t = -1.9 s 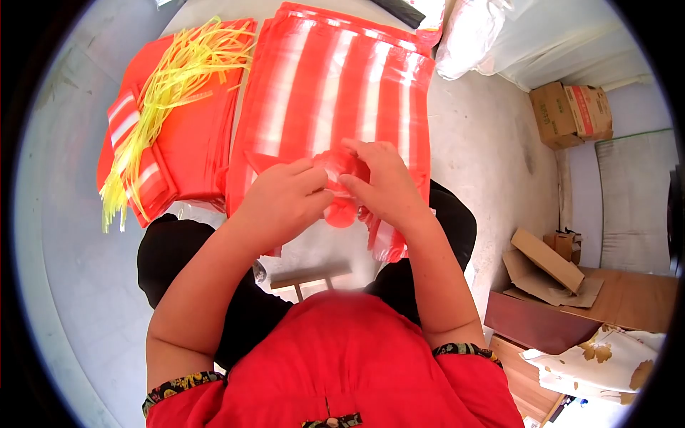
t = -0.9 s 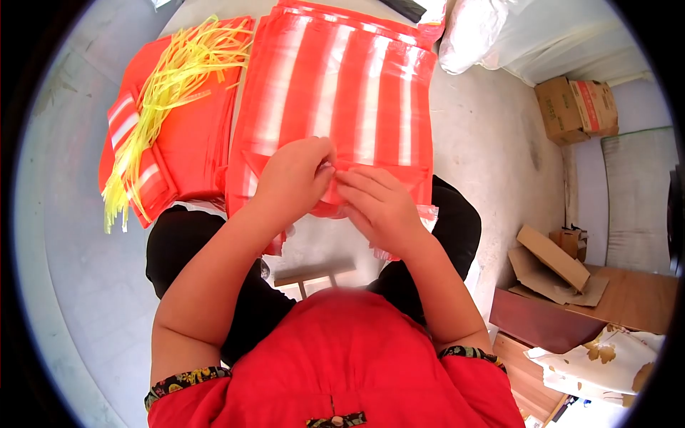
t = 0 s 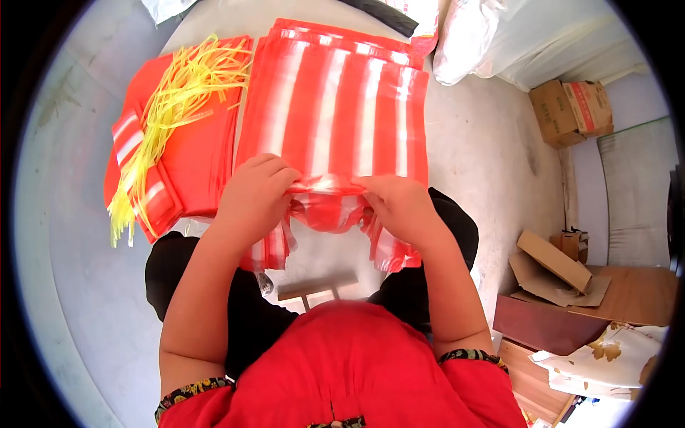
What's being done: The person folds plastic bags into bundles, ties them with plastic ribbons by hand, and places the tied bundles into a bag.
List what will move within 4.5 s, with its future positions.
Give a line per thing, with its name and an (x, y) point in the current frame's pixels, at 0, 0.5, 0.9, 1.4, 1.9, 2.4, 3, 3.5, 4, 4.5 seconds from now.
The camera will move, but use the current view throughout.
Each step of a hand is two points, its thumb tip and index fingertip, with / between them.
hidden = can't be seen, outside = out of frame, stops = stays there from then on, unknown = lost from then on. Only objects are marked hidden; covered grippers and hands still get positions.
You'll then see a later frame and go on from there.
bundle of red and white striped plastic bags: (335, 121) (333, 136) (343, 143) (343, 147) (343, 145) (353, 161) (355, 167) (356, 168) (352, 166) (352, 161)
left hand: (286, 190)/(297, 173) (270, 175)/(263, 168) (269, 165)/(255, 163) (264, 166)/(253, 164) (251, 191)/(264, 162) (249, 176)/(254, 168) (275, 142)/(263, 145) (284, 152)/(272, 133) (290, 194)/(311, 158) (280, 180)/(299, 153)
right hand: (368, 196)/(362, 186) (363, 173)/(364, 164) (412, 200)/(414, 184) (408, 198)/(408, 190) (414, 209)/(408, 183) (436, 204)/(429, 190) (430, 190)/(423, 185) (424, 204)/(429, 188) (377, 216)/(379, 179) (392, 208)/(381, 173)

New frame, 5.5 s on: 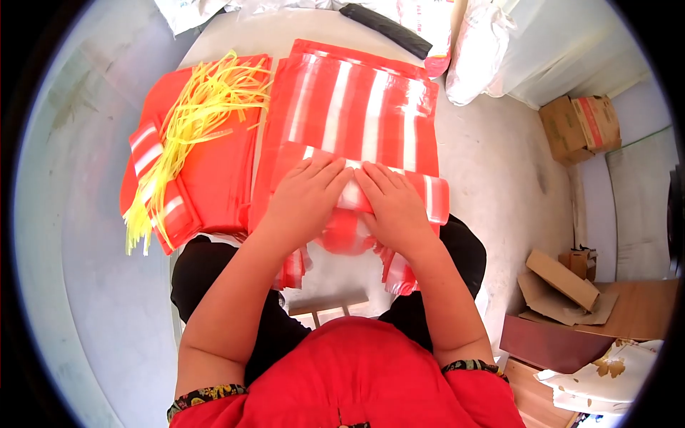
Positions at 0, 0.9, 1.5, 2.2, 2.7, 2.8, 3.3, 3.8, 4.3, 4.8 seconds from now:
bundle of red and white striped plastic bags: (353, 186) (294, 187) (291, 182) (298, 176) (282, 173) (283, 171) (286, 168) (277, 183) (284, 186) (288, 187)
left hand: (326, 195)/(348, 168) (261, 228)/(258, 193) (282, 211)/(291, 156) (276, 217)/(290, 173) (292, 227)/(301, 190) (293, 225)/(302, 191) (290, 225)/(301, 190) (292, 231)/(304, 201) (192, 202)/(185, 186) (225, 142)/(207, 137)
right hand: (368, 207)/(361, 172) (324, 214)/(317, 198) (306, 205)/(304, 197) (333, 149)/(338, 120) (280, 182)/(267, 149) (283, 162)/(273, 129) (297, 120)/(304, 86) (287, 165)/(319, 113) stops

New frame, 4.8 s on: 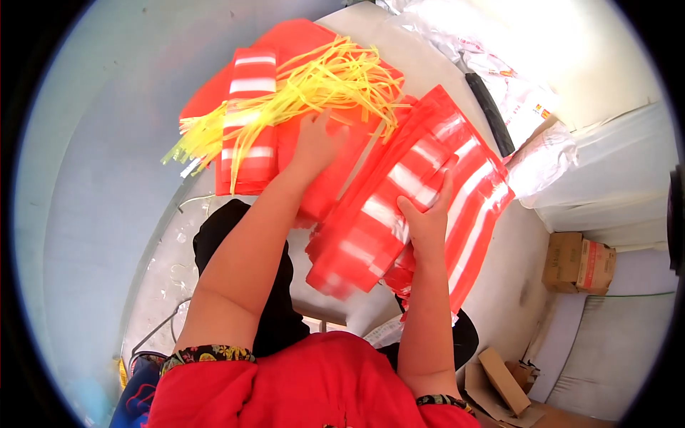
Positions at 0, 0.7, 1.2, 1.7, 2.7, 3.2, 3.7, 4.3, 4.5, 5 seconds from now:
yellow plastic ribbon: hidden (357, 130) (357, 162) (417, 210) (425, 223) (427, 223) (407, 180) (402, 189) stops
left hand: (341, 129)/(323, 110) (365, 145)/(393, 170) (393, 205)/(396, 184) (394, 197)/(391, 178) (385, 201)/(373, 162) (387, 204)/(372, 175) (385, 183)/(384, 164) (387, 200)/(406, 163) (387, 192)/(403, 170) (396, 181)/(393, 177)
right hand: (402, 196)/(445, 171) (418, 183)/(458, 164) (412, 193)/(446, 168) (461, 248)/(460, 244) (451, 236)/(437, 242) (471, 224)/(439, 219) (397, 190)/(396, 172) (389, 194)/(386, 181) (395, 189)/(392, 178) (407, 198)/(409, 184)

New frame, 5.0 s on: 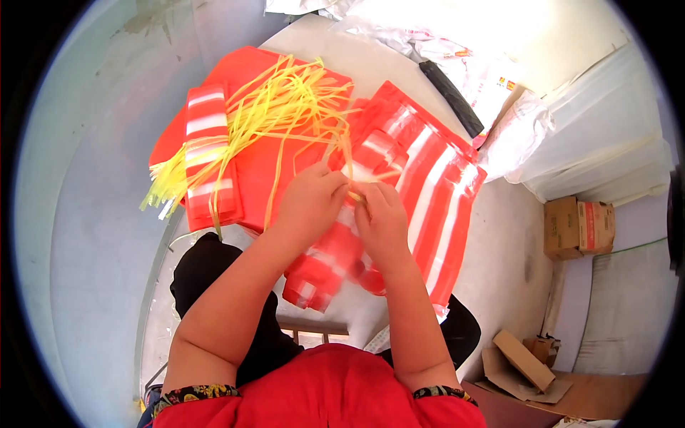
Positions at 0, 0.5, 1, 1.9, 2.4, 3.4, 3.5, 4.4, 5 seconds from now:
yellow plastic ribbon: (354, 195) (357, 199) (357, 199) (350, 198) (350, 200) (368, 204) (363, 203) (355, 194) (352, 199)
left hand: (345, 187)/(341, 184) (344, 193)/(343, 191) (344, 190)/(342, 192) (324, 189)/(317, 187) (325, 193)/(316, 192) (347, 199)/(356, 196) (342, 196)/(354, 180) (347, 198)/(342, 197) (344, 194)/(344, 196)
right hand: (358, 202)/(358, 188) (361, 201)/(354, 197) (356, 197)/(353, 191) (373, 211)/(373, 210) (371, 202)/(369, 208) (354, 208)/(350, 203) (352, 205)/(348, 201) (355, 202)/(351, 184) (355, 202)/(352, 188)

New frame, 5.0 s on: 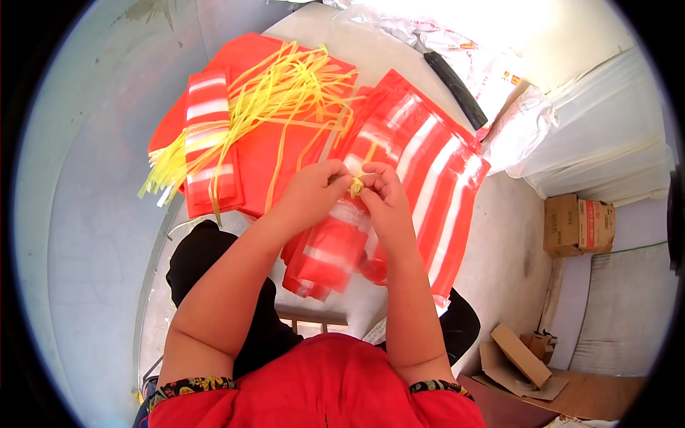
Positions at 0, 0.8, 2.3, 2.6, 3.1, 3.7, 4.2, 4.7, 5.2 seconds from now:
bundle of red and white striped plastic bags: (349, 202) (350, 202) (426, 244) (433, 249) (446, 263) (443, 269) (436, 274) (441, 274) (461, 318)
yellow plastic ribbon: (355, 186) (352, 193) (433, 239) (444, 240) (454, 256) (449, 265) (444, 268) (447, 270) (469, 309)
left hand: (348, 180)/(347, 183) (320, 154)/(316, 148) (388, 252)/(392, 242) (404, 258)/(406, 246) (425, 288)/(422, 287) (419, 310)/(420, 295) (397, 312)/(402, 299) (408, 313)/(412, 302) (435, 362)/(441, 342)
right hand: (359, 189)/(356, 174) (375, 209)/(386, 182) (466, 238)/(483, 223) (467, 256)/(480, 245) (457, 284)/(435, 271) (433, 294)/(438, 276) (416, 290)/(435, 258) (496, 237)/(493, 221) (467, 339)/(477, 307)

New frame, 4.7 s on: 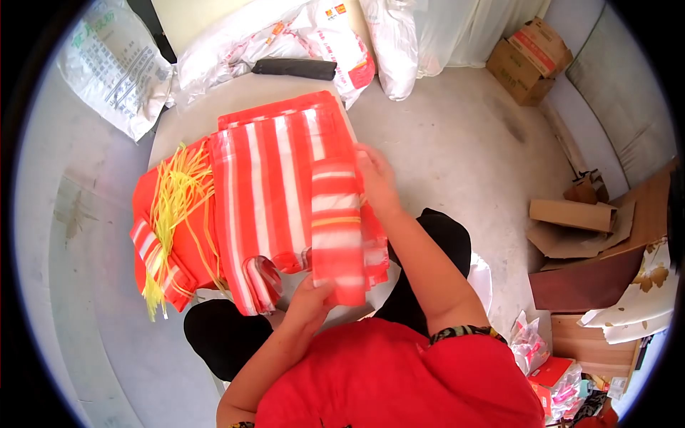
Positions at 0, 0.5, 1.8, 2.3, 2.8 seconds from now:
bundle of red and white striped plastic bags: (337, 227) (391, 249) (445, 300) stops
yellow plastic ribbon: (336, 220) (387, 236) (445, 308) stops
left hand: (332, 278)/(337, 266) (399, 306)/(400, 282) (402, 305)/(402, 308) (402, 303)/(403, 308) unknown
right hand: (357, 156)/(353, 143) (406, 265)/(400, 227) (425, 317)/(433, 311) (429, 318)/(438, 313) (420, 312)/(420, 304)

